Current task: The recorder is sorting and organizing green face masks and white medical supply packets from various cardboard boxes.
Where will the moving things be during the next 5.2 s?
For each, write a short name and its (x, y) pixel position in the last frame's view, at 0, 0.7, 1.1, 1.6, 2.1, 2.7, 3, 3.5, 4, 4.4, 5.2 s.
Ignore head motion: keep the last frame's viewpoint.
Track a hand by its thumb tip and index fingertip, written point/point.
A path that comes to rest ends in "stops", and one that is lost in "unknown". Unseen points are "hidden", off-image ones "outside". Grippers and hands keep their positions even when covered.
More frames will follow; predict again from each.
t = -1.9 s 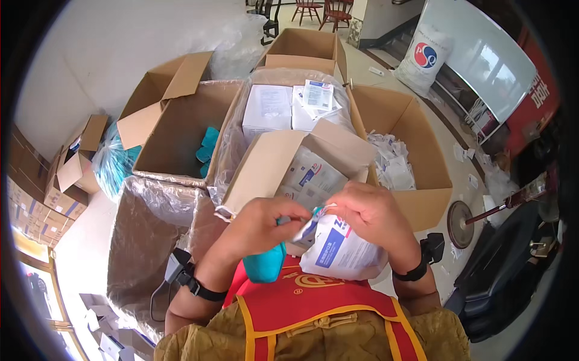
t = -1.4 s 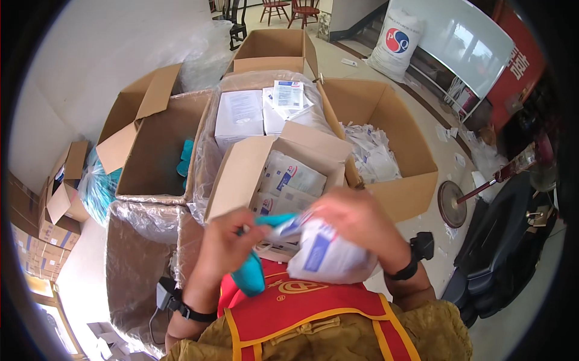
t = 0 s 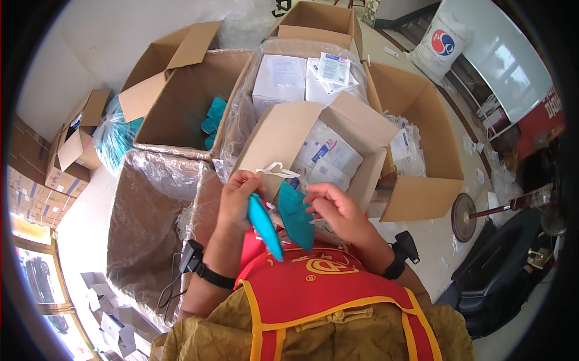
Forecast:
bunch of teal face masks: (264, 227) (250, 224) (181, 218) (191, 222) (268, 218) (289, 217) (238, 214) (256, 227) (283, 222) (276, 221) (289, 231)
single teal face mask: (295, 215) (300, 221) (293, 216) (299, 221) (334, 186) (295, 204) hidden hidden hidden hidden hidden
white mask packet with blue label: hidden (324, 188) (324, 188) (324, 188) (324, 188) (324, 188) (325, 189) (321, 179) (328, 172) (346, 145) (326, 216)
left hand: (259, 175)/(254, 180) (234, 166)/(232, 172) (137, 155)/(144, 171) (145, 155)/(151, 165) (235, 145)/(245, 159) (252, 139)/(273, 179) (180, 145)/(199, 175) (241, 163)/(240, 175) (298, 160)/(301, 161) (280, 158)/(279, 145) (308, 187)/(305, 186)
right hand: (314, 205)/(306, 188) (316, 230)/(311, 221) (304, 224)/(306, 223) (308, 233)/(302, 227) (345, 187)/(343, 183) (302, 210)/(299, 201) (327, 165)/(328, 154) (327, 159)/(330, 155) (341, 145)/(341, 127) (387, 136)/(384, 132) (312, 195)/(319, 191)

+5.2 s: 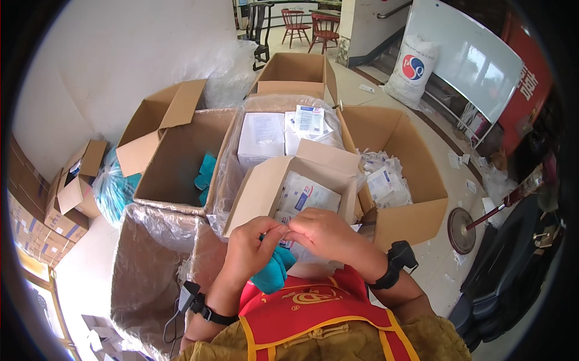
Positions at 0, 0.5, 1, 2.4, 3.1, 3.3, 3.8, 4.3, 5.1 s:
bunch of teal face masks: (272, 268) (284, 265) (257, 253) (246, 253) (263, 254) (261, 253) (234, 256) (240, 260) (276, 267)
white mask packet with blue label: (303, 253) (309, 246) (285, 251) (348, 218) (315, 257) (308, 269) (321, 235) (315, 245) (343, 255)
white mask packet with blue label: hidden hidden hidden (272, 232) (272, 232) (272, 232) (272, 232) (282, 234) (364, 228)
left hand: (284, 231)/(281, 230) (290, 214)/(287, 220) (257, 202)/(256, 215) (234, 208)/(238, 208) (239, 207)/(251, 212) (236, 203)/(249, 218) (200, 202)/(209, 225) (222, 214)/(218, 224) (293, 228)/(293, 225)
right hand: (290, 237)/(295, 233) (296, 226)/(301, 222) (304, 265)/(304, 262) (358, 188)/(360, 187) (302, 235)/(308, 231) (287, 250)/(294, 245) (293, 211)/(296, 207) (293, 230)/(293, 220) (307, 227)/(304, 220)

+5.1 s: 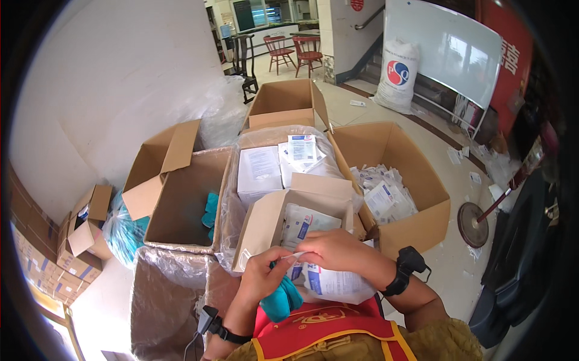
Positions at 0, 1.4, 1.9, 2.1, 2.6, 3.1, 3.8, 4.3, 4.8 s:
bunch of teal face masks: (280, 298) (268, 304) (269, 315) (268, 305) (245, 290) (186, 289) (240, 298) (282, 294) (276, 291)
white mask packet with blue label: (338, 282) (322, 286) (314, 300) (317, 280) (355, 242) (330, 261) (318, 271) (332, 285) (320, 312)
white mask packet with blue label: (321, 274) (272, 299) (272, 308) (220, 292) (292, 240) (284, 264) (289, 270) (313, 274) (322, 311)
white mask packet with blue label: hidden hidden hidden hidden (258, 271) (258, 271) (272, 265) (307, 271) (309, 286)
left hand: (292, 261)/(292, 258) (286, 271)/(288, 265) (285, 285)/(287, 276) (268, 266)/(267, 263) (225, 249)/(222, 239) (138, 261)/(153, 275) (220, 256)/(221, 259) (286, 255)/(284, 257) (272, 241)/(272, 253)
right hand: (306, 258)/(303, 252) (301, 261)/(302, 259) (289, 279)/(290, 276) (308, 250)/(306, 250) (354, 204)/(354, 208) (305, 245)/(307, 241) (296, 253)/(298, 248) (296, 260)/(300, 252) (314, 307)/(311, 302)

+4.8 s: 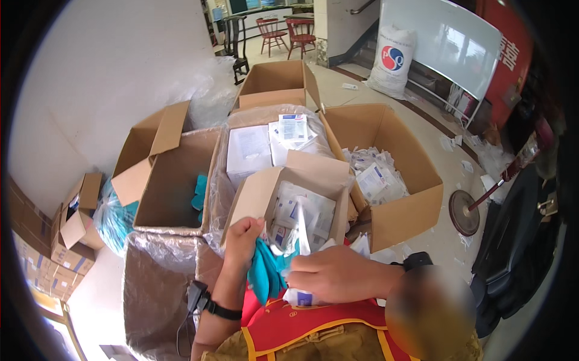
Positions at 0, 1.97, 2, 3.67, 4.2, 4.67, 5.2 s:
bunch of teal face masks: (266, 271) (264, 248) (263, 249) (243, 192) (161, 192) (210, 246) (285, 290)
white mask packet with blue label: (312, 293) (374, 183) stops
left hand: (261, 218)/(262, 231) (240, 205)/(247, 207) (234, 203)/(242, 207) (251, 214)/(240, 191) (144, 218)/(170, 189) (174, 270)/(213, 235) (257, 286)/(260, 280)
right hand: (306, 287)/(303, 282) (284, 236)/(271, 207) (277, 244)/(265, 215) (269, 242)/(254, 188) (283, 237)/(276, 238) (294, 246)/(285, 243) (293, 262)/(285, 250)

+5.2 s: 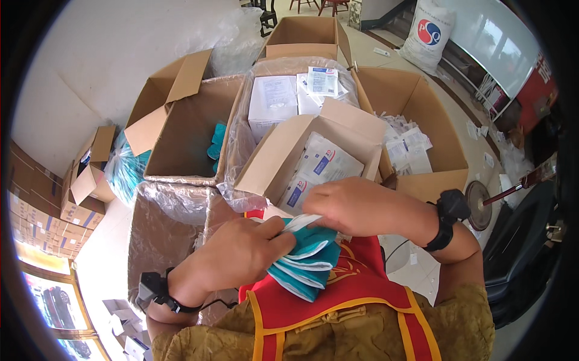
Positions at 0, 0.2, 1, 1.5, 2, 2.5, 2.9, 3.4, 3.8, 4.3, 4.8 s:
bunch of teal face masks: (305, 258) (308, 262) (308, 259) (311, 257) (266, 266) (252, 261) (231, 245) (274, 257) (301, 251) (252, 278) (266, 243)
left hand: (275, 250)/(279, 244) (280, 249)/(283, 244) (280, 252)/(282, 247) (278, 252)/(282, 243) (246, 262)/(248, 241) (232, 260)/(234, 241) (216, 248)/(214, 229) (252, 252)/(269, 229) (271, 244)/(282, 216) (230, 277)/(225, 263) (239, 237)/(253, 224)
right hand: (318, 226)/(310, 211) (324, 226)/(312, 216) (331, 227)/(307, 216) (335, 220)/(326, 212) (387, 254)/(389, 248) (416, 235)/(418, 232) (437, 206)/(439, 205) (384, 191)/(385, 194) (315, 226)/(315, 221) (404, 257)/(401, 256) (371, 168)/(366, 177)

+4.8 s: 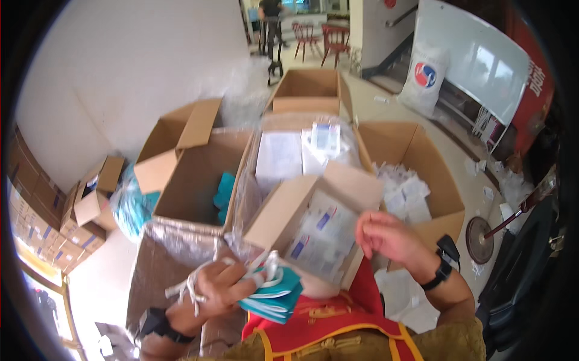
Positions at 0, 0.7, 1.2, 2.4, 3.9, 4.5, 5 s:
bunch of teal face masks: (272, 292) (298, 320) (298, 315) (290, 280) (231, 262) (241, 254) (232, 244)
left hand: (247, 287)/(261, 276) (270, 310)/(287, 307) (278, 304)/(304, 298) (277, 294)/(279, 246) (242, 259)/(247, 228) (231, 256)/(249, 234) (233, 251)/(249, 236)
right hand: (366, 226)/(362, 234) (305, 294)/(283, 285) (302, 273)/(286, 267) (294, 288)/(278, 280) (293, 267)/(283, 286) (283, 275)/(272, 265) (278, 279)/(277, 270)

